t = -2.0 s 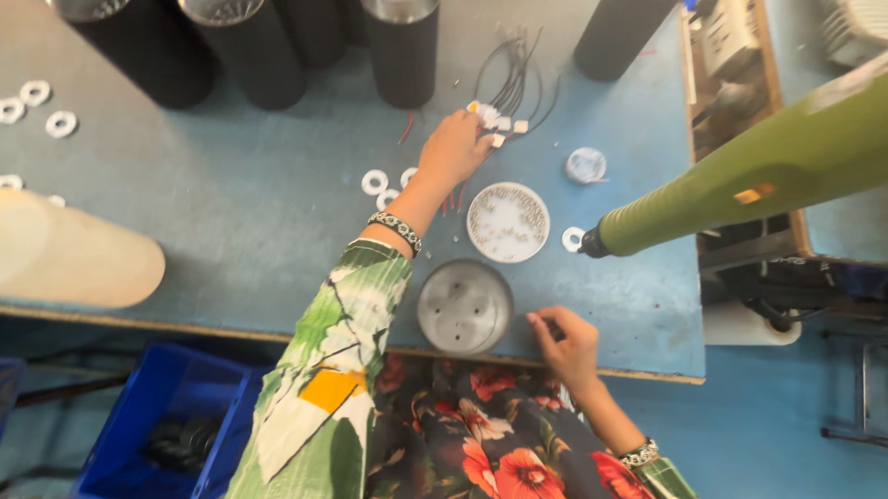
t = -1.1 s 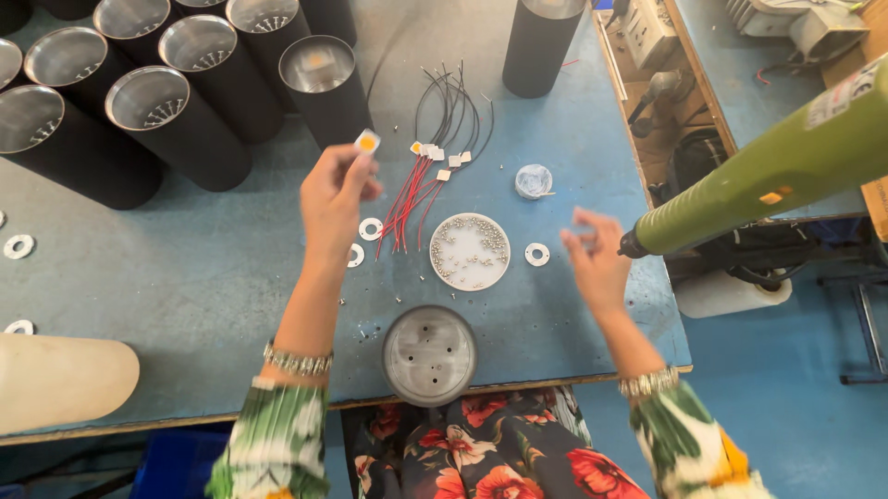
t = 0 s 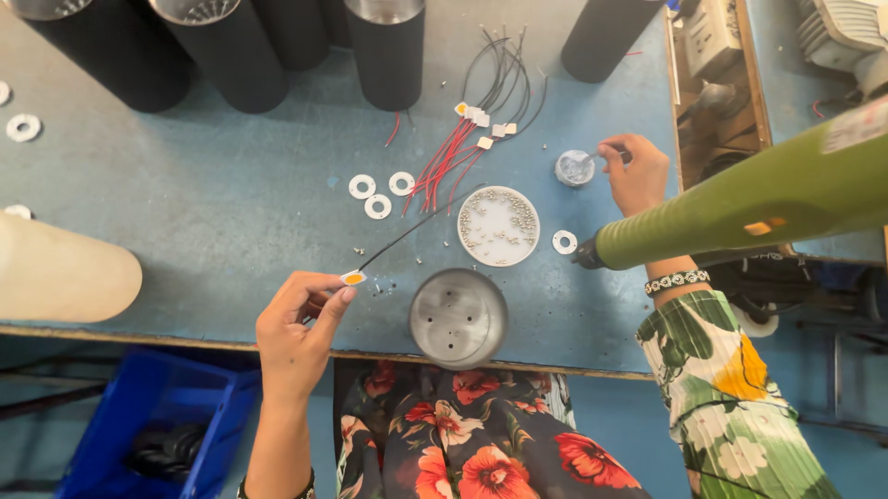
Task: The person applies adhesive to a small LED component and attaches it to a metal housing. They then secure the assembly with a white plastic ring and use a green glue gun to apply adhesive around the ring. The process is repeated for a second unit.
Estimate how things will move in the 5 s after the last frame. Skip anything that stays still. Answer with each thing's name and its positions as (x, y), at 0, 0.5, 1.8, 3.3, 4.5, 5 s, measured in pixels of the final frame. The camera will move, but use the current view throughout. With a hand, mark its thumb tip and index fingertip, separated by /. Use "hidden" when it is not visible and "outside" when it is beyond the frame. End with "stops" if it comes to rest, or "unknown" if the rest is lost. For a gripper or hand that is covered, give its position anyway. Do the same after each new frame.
LED chip with red and black wires: (352, 279) (344, 284) (347, 289) (344, 284) (338, 285) (333, 287)
small flat applicator stick: (590, 155) (597, 152) (580, 154) (586, 182) (590, 175) (596, 179)
left hand: (351, 291)/(343, 282) (342, 296)/(333, 290) (345, 301)/(335, 294) (342, 295)/(336, 289) (338, 297)/(329, 290) (332, 298)/(324, 293)
right hand: (603, 147)/(603, 145) (601, 141)/(605, 141) (581, 140)/(581, 142) (598, 183)/(594, 178) (613, 181)/(612, 175) (613, 186)/(612, 182)

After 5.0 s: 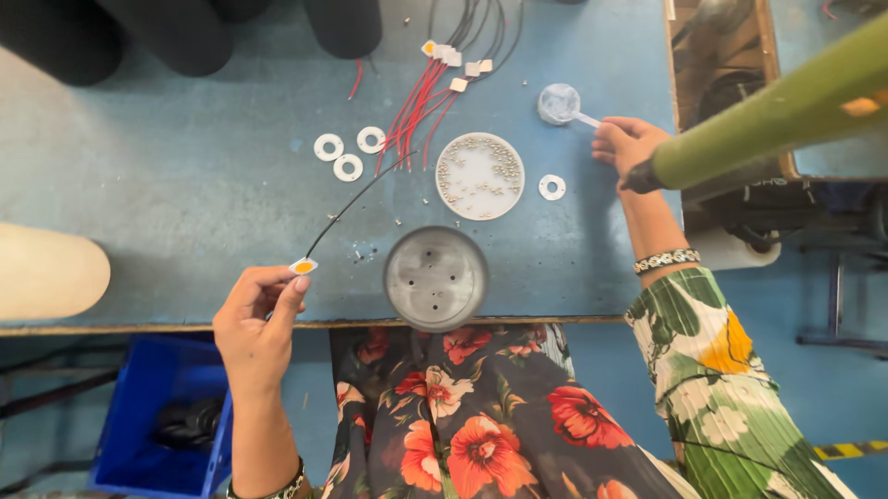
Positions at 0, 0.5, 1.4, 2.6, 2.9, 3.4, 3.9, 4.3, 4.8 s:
LED chip with red and black wires: (302, 266) (297, 272) (298, 271) (302, 270) (312, 267) (354, 301) (415, 323) (417, 322) (414, 330)
small flat applicator stick: (587, 121) (592, 120) (584, 114) (593, 95) (592, 100) (548, 169) (462, 303) (464, 312) (458, 313)
left hand: (303, 278)/(294, 273) (299, 284)/(289, 279) (300, 284)/(290, 279) (302, 283)/(293, 280) (311, 279)/(301, 274) (326, 309)/(332, 306) (402, 314)/(363, 332) (409, 314)/(358, 321) (405, 323)/(353, 334)
right hand: (605, 127)/(605, 122) (614, 123)/(612, 120) (605, 107)/(601, 108) (609, 106)/(608, 99) (607, 113)/(608, 103) (702, 156)/(718, 141) (497, 297)/(496, 292) (491, 303)/(493, 303) (491, 300)/(482, 307)

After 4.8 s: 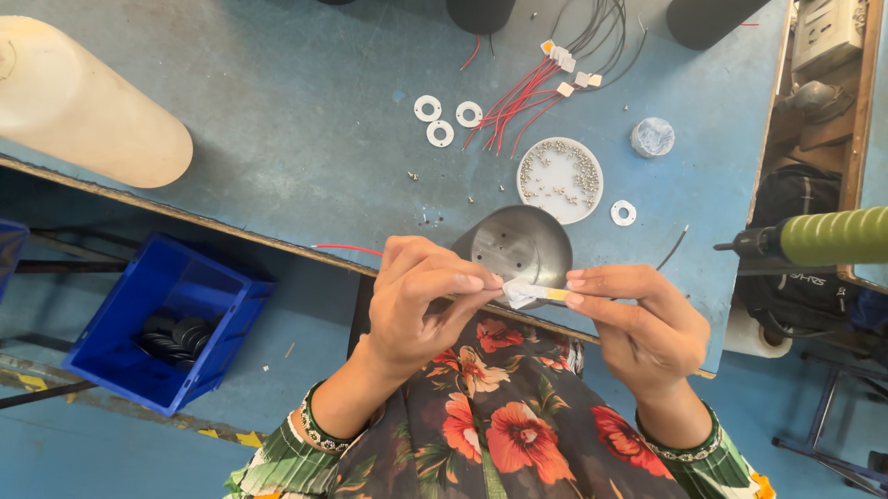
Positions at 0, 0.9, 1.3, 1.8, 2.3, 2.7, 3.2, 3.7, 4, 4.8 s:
small flat applicator stick: (545, 292) (556, 296) (557, 298) (551, 300) (548, 291) (551, 290) (544, 285) (543, 284) (551, 271) (564, 268)
left hand: (499, 285)/(468, 276) (486, 285)/(465, 295) (488, 287)/(468, 291) (497, 289)/(473, 286) (498, 291)/(475, 285) (495, 292)/(477, 290) (487, 282)/(466, 285) (493, 277)/(483, 273) (499, 285)/(488, 279) (495, 282)/(479, 280)
right hand: (580, 290)/(577, 292) (591, 289)/(597, 289) (596, 281)/(602, 286) (591, 287)/(583, 290) (590, 277)/(584, 283) (585, 274)/(592, 274) (585, 285)/(585, 272) (581, 286)/(571, 275) (589, 268)/(578, 260) (596, 266)/(591, 256)

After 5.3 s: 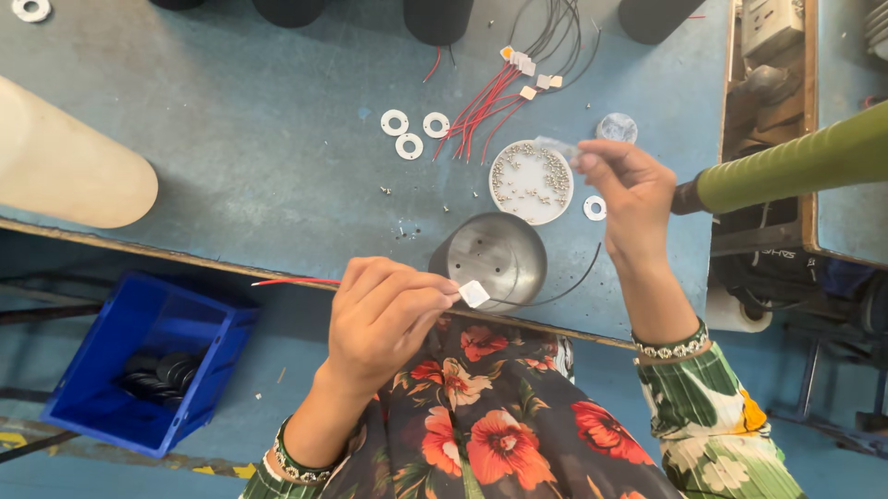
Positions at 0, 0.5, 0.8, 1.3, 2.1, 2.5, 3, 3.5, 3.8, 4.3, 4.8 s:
LED chip with red and black wires: (473, 294) (469, 299) (473, 298) (438, 313) (483, 303) (524, 285) (536, 290) (549, 291) (524, 282) (512, 278) (513, 276)
small flat applicator stick: (559, 147) (640, 140) (630, 148) (617, 152) stops
left hand: (450, 295)/(439, 298) (446, 299)/(439, 298) (450, 298)/(443, 296) (423, 322)/(407, 310) (454, 308)/(425, 304) (450, 288)/(445, 259) (437, 306)/(444, 281) (436, 287)/(433, 270) (446, 279)/(445, 260) (445, 275)/(443, 260) (445, 268)/(445, 256)
right hand: (588, 157)/(586, 145) (649, 151)/(647, 142) (632, 160)/(630, 152) (846, 298)/(824, 297) (541, 308)/(539, 294) (576, 271)/(596, 256) (576, 256)/(597, 245) (561, 266)/(581, 258) (550, 261)/(562, 252) stops

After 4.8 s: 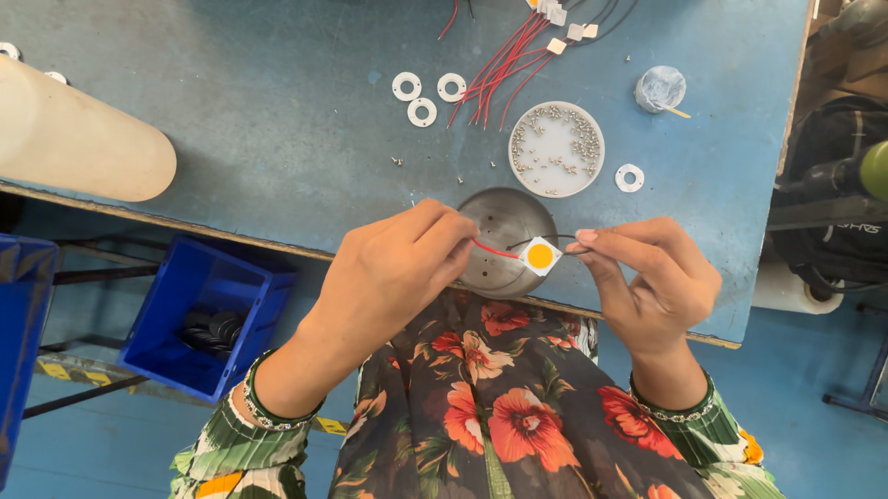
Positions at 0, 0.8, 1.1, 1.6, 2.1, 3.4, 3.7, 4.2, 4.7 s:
LED chip with red and black wires: (540, 256) (516, 261) (509, 266) (507, 264) (507, 265) (523, 249) (508, 247) (514, 247) (512, 239)
left hand: (466, 246)/(465, 234) (475, 243)/(470, 237) (473, 247)/(469, 237) (473, 247)/(470, 236) (472, 248)/(468, 236) (474, 248)/(469, 245) (468, 247)/(465, 245) (504, 275)/(491, 245) (499, 250)/(491, 229)
right hand: (578, 240)/(596, 232) (559, 250)/(578, 244) (554, 258)/(561, 251) (550, 263)/(560, 255) (549, 262)/(557, 254) (536, 254)/(532, 246) (530, 257)/(530, 249) (531, 248)/(537, 242) (532, 250)/(537, 242)

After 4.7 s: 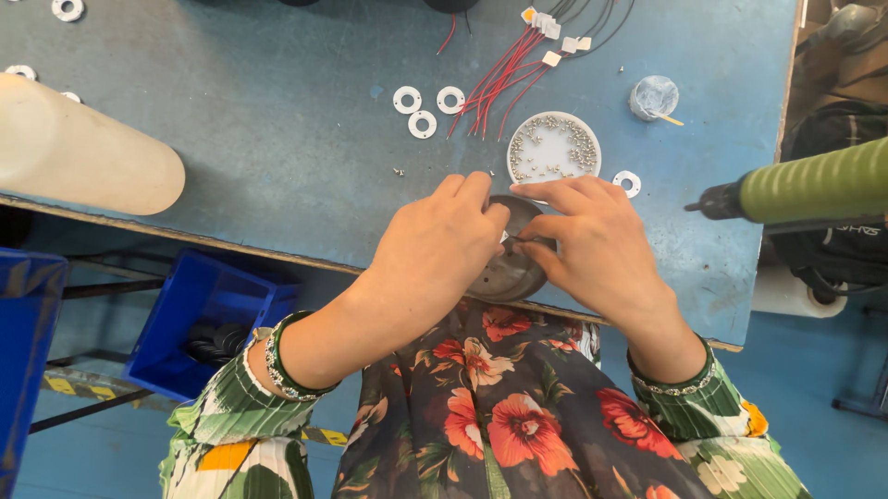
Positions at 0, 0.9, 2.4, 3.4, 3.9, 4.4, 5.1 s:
black cylindrical metal housing: (502, 248) (498, 249) (485, 296) (486, 277) (487, 275) (490, 280) (485, 285)
left hand: (491, 249)/(483, 229) (491, 246)/(494, 225) (480, 322)/(489, 300) (480, 300)/(503, 263) (478, 294)/(500, 255) (458, 299)/(467, 280) (469, 304)/(482, 274)
right hand: (524, 249)/(529, 241) (484, 317)/(528, 179) (478, 360)/(523, 227) (473, 339)/(524, 212) (472, 334)/(525, 211) (472, 339)/(531, 218) (467, 341)/(526, 223)

